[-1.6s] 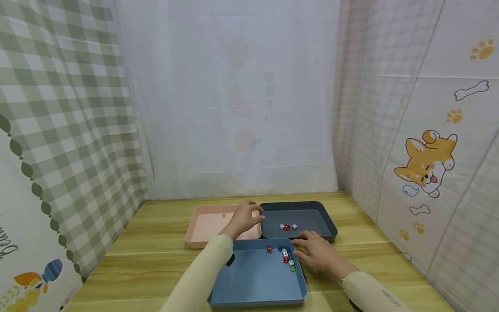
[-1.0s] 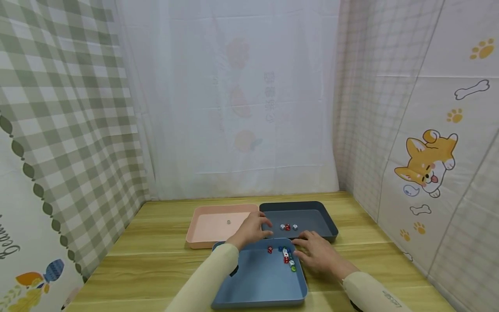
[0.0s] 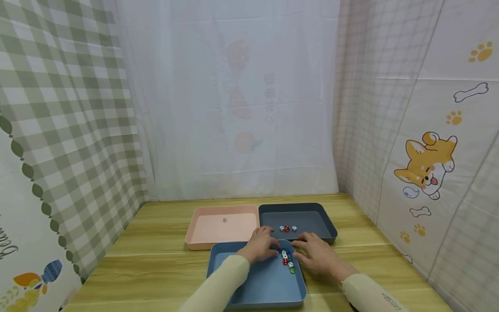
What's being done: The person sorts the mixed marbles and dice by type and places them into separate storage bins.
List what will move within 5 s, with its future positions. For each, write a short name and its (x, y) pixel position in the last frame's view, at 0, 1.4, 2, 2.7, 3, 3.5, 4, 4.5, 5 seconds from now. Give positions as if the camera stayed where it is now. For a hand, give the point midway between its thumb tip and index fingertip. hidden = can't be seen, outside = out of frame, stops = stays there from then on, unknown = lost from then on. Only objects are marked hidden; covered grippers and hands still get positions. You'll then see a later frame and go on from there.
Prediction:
blue-green glass marble: hidden (269, 232) (250, 216) (228, 209) (223, 214) (226, 222) stops
left hand: (284, 254) (275, 236) (255, 218) (232, 210) (227, 216) (228, 212) (242, 209) (265, 220) (281, 240)

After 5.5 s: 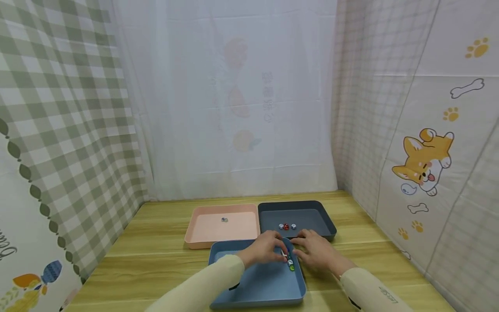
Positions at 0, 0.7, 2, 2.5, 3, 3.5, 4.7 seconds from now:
lime green glass marble: (292, 268) (291, 268) (279, 247) (264, 222) (244, 208) (231, 207) (226, 218)
left hand: (292, 261) (296, 271) (286, 251) (269, 225) (249, 209) (235, 206) (238, 206)

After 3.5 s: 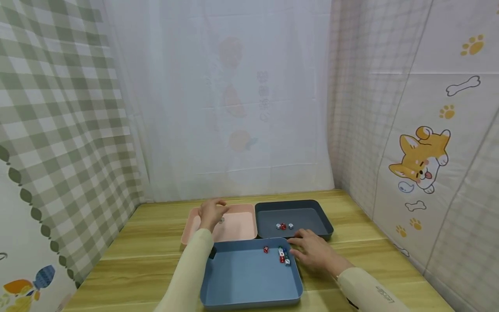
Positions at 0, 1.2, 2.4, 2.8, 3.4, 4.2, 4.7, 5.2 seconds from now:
lime green glass marble: (228, 208) (223, 220) stops
red die: (266, 250) (266, 250) (266, 250) (267, 251) (266, 252) (268, 238) (269, 224) (271, 219)
left hand: (232, 207) (235, 206) (272, 245) (273, 253) (272, 255) (274, 241) (276, 229) (277, 222)

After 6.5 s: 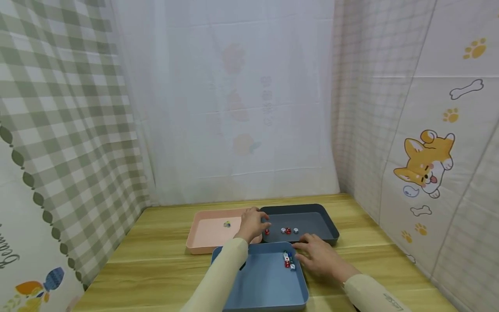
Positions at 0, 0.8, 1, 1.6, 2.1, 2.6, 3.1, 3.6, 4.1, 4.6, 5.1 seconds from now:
red die: (287, 264) (287, 264) (287, 264) (287, 264) (287, 264) (286, 264) (287, 265) (287, 266) (285, 257) (277, 232) (276, 223)
left hand: (275, 225) (272, 229) (273, 231) (287, 250) (291, 267) (293, 269) (293, 269) (293, 270) (291, 261) (284, 236) (282, 226)

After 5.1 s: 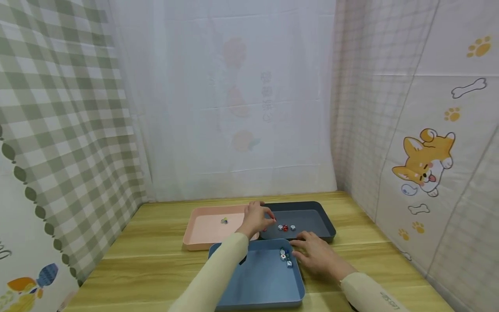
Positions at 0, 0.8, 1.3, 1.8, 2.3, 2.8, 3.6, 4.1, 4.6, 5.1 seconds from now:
red die: (274, 220) (276, 218) (282, 236) stops
left hand: (280, 224) (281, 220) (279, 216) (271, 214) (257, 221) (237, 235) (216, 262) stops
right hand: (296, 250) (297, 251) (297, 251) (297, 250) (297, 250) (296, 250) (297, 250) (297, 249) (296, 251) (295, 266)

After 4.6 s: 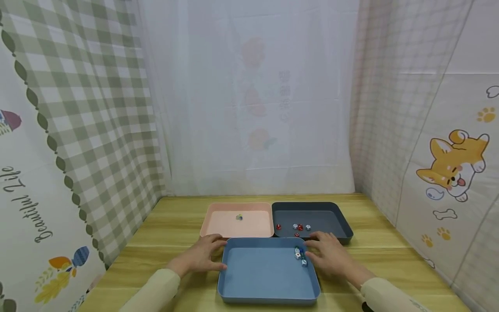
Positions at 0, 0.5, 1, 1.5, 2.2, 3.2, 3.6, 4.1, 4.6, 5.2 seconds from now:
white die: (304, 262) (304, 262) (303, 263) (301, 263) (303, 235) (319, 221) (314, 227) (314, 227) (314, 227) hidden
right hand: (310, 251) (309, 266) (309, 269) (307, 268) (311, 239) (326, 224) (324, 222) (327, 223) (324, 223) (317, 226)

